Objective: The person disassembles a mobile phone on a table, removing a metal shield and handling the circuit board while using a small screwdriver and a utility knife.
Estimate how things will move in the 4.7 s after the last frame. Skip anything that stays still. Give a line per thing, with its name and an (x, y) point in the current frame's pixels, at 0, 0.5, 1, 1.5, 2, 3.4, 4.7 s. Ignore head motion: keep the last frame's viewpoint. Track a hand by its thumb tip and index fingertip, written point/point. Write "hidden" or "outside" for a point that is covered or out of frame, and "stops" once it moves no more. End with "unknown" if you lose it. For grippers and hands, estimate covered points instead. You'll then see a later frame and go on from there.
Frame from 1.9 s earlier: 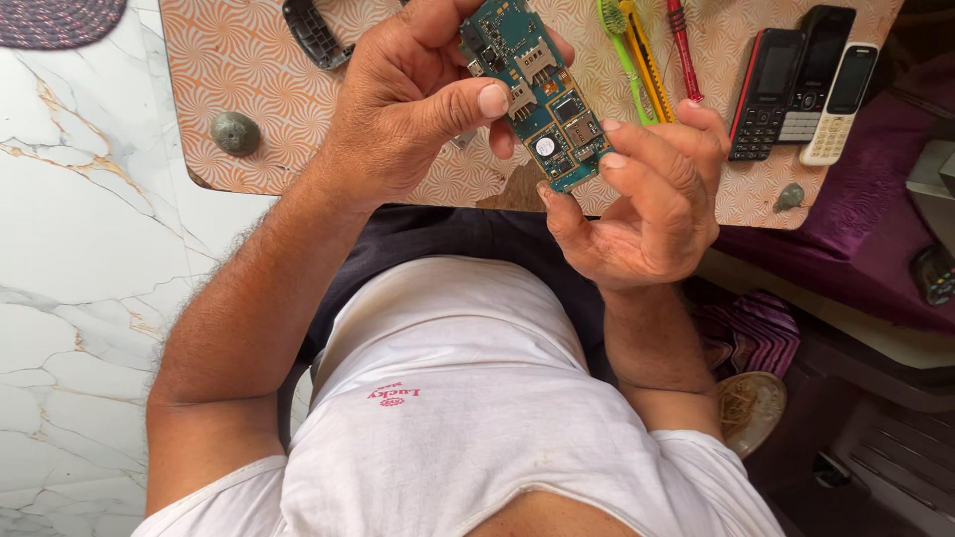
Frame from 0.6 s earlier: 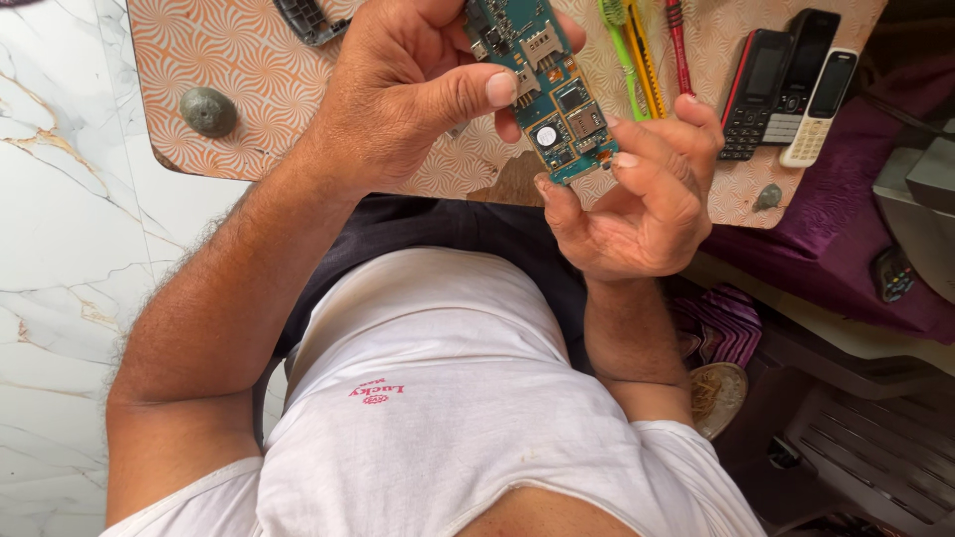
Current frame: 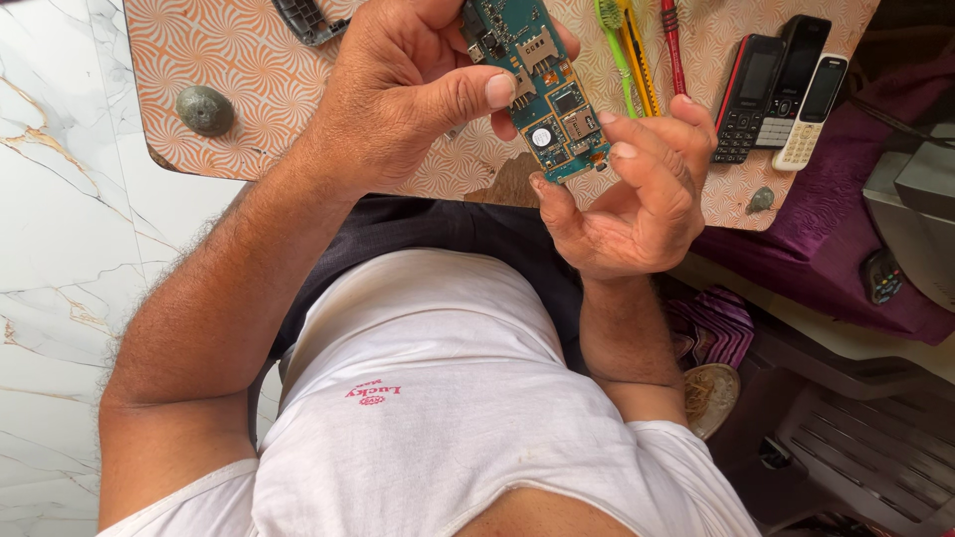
left hand: (509, 88)/(526, 37) (513, 89)/(523, 43) (510, 84)/(523, 47) (514, 104)/(523, 54) (509, 105)/(521, 59) (513, 112)/(517, 53) (528, 111)/(544, 29)
right hand: (532, 186)/(622, 155) (534, 186)/(625, 154) (534, 193)/(620, 159) (548, 192)/(630, 149) (548, 192)/(643, 146) (536, 187)/(616, 150) (539, 175)/(611, 134)

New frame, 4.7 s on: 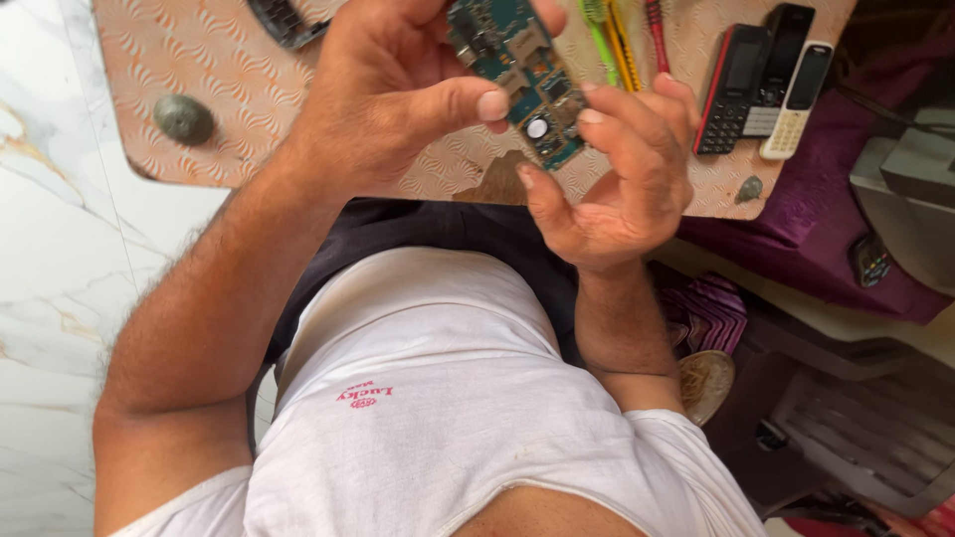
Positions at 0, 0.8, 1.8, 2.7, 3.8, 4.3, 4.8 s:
left hand: (505, 105)/(516, 21) (517, 102)/outside (491, 66)/(477, 61) (485, 66)/(472, 66) (483, 67)/(476, 62) (484, 67)/(474, 63) (484, 72)/(485, 31)
right hand: (521, 170)/(591, 126) (524, 147)/(568, 97) (626, 136)/(551, 116) (603, 154)/(542, 119) (605, 143)/(549, 99) (603, 145)/(549, 102) (600, 153)/(543, 114)

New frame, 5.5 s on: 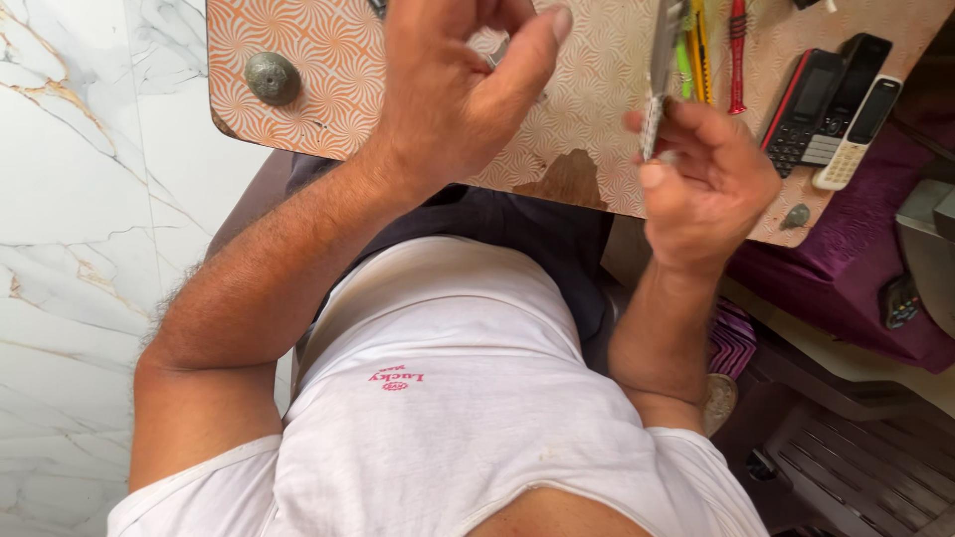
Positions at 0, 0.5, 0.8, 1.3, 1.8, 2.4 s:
green phone circuit board: (660, 67) (604, 66) (602, 43) stops
metal shield with white label: hidden (515, 65) (515, 65) (516, 66) (533, 68) (676, 115)
left hand: (557, 21)/(540, 11) (484, 28)/outside (470, 19)/outside (478, 27)/outside (483, 27)/outside (487, 27)/outside
right hand: (644, 158)/(669, 99) (601, 142)/(629, 104) (553, 141)/(601, 91) (528, 130)/(561, 58) (542, 125)/(580, 50) (697, 186)/(681, 117)

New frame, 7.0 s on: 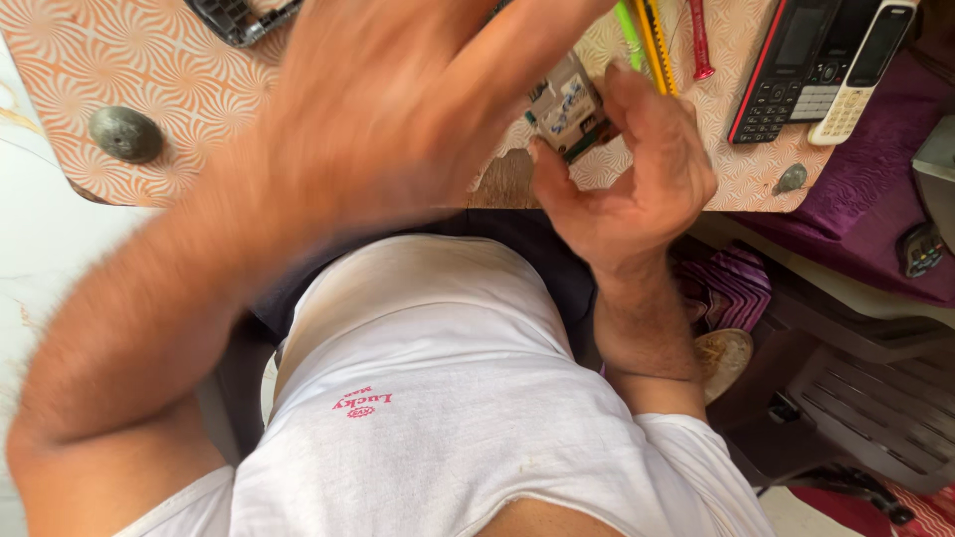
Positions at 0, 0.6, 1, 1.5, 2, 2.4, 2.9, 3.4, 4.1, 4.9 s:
green phone circuit board: (546, 82) (478, 86) (474, 94) (483, 109) (512, 95) (519, 102) (518, 107) (517, 93) (510, 84) (494, 66)
metal shield with white label: (567, 107) (507, 126) (502, 137) (500, 153) (513, 145) (516, 151) (515, 155) (517, 140) (510, 124) (498, 113)
small red screwdriver: (698, 30) (698, 30) (698, 30) (698, 30) (698, 30) (698, 30) (698, 30) (698, 30) (698, 30) (664, 121)
left hand: (486, 87)/outside (490, 122)/(481, 55) (490, 136)/(486, 70) (488, 148)/(494, 82) (493, 157)/(510, 89) (494, 157)/(509, 96) (492, 160)/(514, 94) (494, 147)/(513, 83) (504, 145)/(511, 72) (502, 127)/(504, 48)
right hand: (543, 132)/(622, 68) (474, 158)/(577, 99) (539, 141)/(529, 106) (527, 145)/(524, 121) (541, 149)/(548, 126) (547, 143)/(557, 131) (546, 149)/(563, 143) (554, 129)/(560, 125) (547, 118)/(549, 112) outside/(716, 6)

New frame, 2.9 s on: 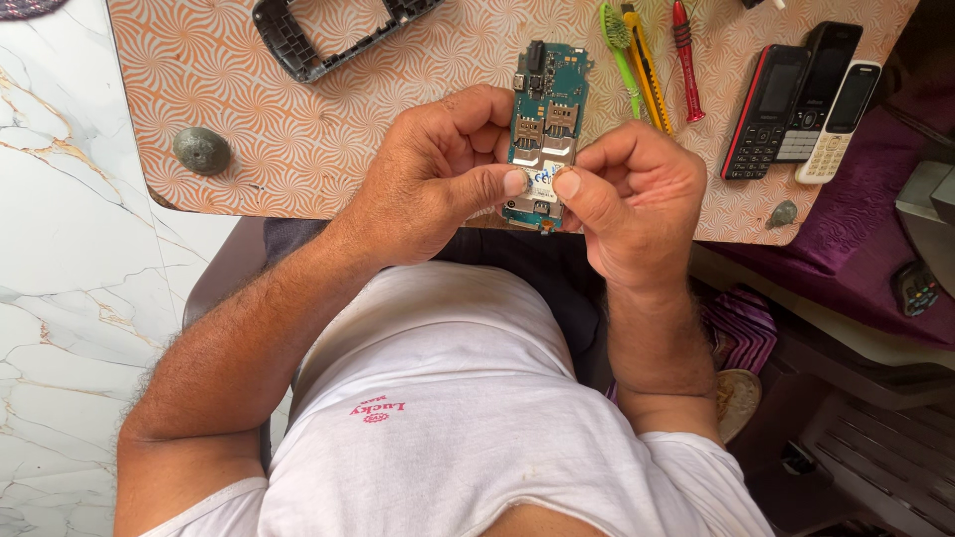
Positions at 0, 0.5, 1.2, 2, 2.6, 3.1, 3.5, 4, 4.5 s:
green phone circuit board: (546, 134) (546, 123) (539, 114) (527, 98) (530, 94) (522, 104) (530, 111) (526, 102) (525, 100)
metal shield with white label: (542, 176) (544, 163) (538, 150) (529, 138) (524, 125) (520, 116) (526, 130) (528, 116) (527, 115)
small red screwdriver: (688, 60) (688, 60) (688, 60) (669, 142) (656, 201) (607, 176) (599, 184) (584, 181) (579, 178)
left hand: (521, 179)/(543, 123) (523, 168)/(543, 113) (533, 166)/(541, 104) (532, 150)/(536, 83) (520, 123)/(513, 97) (502, 114)/(488, 98) (472, 131)/(495, 118) (485, 144)/(500, 127) (484, 143)/(498, 126)
right hand: (569, 172)/(584, 168) (576, 155)/(582, 152) (571, 145)/(572, 141) (708, 43)/(721, 55) (631, 184)/(649, 181) (605, 178)/(659, 152) (614, 192)/(697, 174) (592, 188)/(672, 177) (591, 187)/(668, 172)

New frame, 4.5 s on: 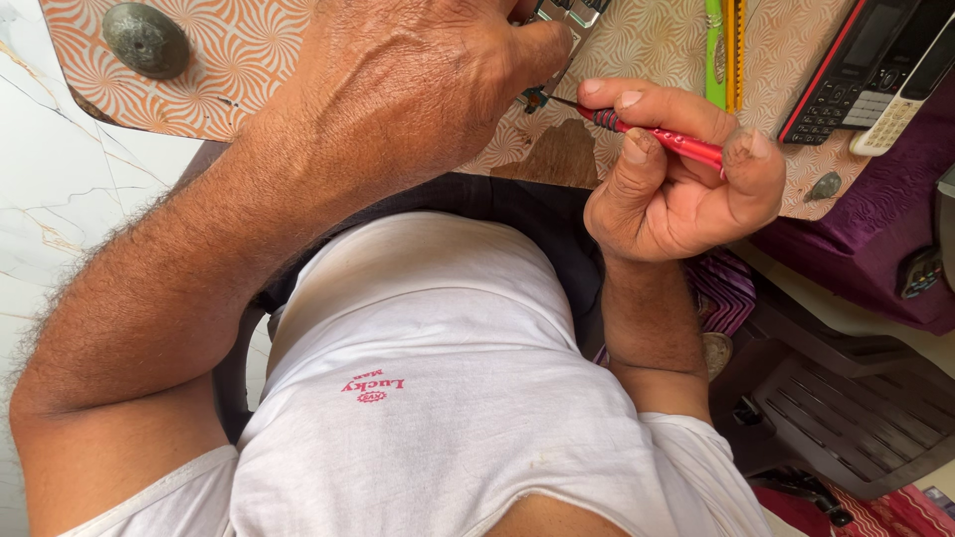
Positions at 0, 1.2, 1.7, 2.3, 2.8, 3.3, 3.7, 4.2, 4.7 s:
green phone circuit board: (570, 15) (563, 2) outside outside outside outside outside outside outside
metal shield with white label: (569, 36) (558, 33) (547, 4) outside outside (518, 8) outside outside outside
small red screwdriver: (657, 136) (615, 121) (539, 65) (541, 54) (538, 57) (524, 63) (518, 62) (512, 61) (574, 61)
left hand: (508, 69)/(528, 48) (518, 95)/(512, 63) (505, 67)/(517, 36) (505, 51)/(498, 25) (499, 51)/(498, 26) (502, 63)/(498, 43) (500, 60)/(484, 34) (489, 50)/(480, 27) (485, 49)/(497, 30)
right hand: (640, 144)/(758, 139) (589, 130)/(676, 117) (607, 100)/(591, 79) (591, 100)/(596, 76) (588, 105)/(600, 90) (575, 119)/(583, 89) (581, 93)/(612, 93) (550, 104)/(577, 110) (577, 95)/(592, 69)

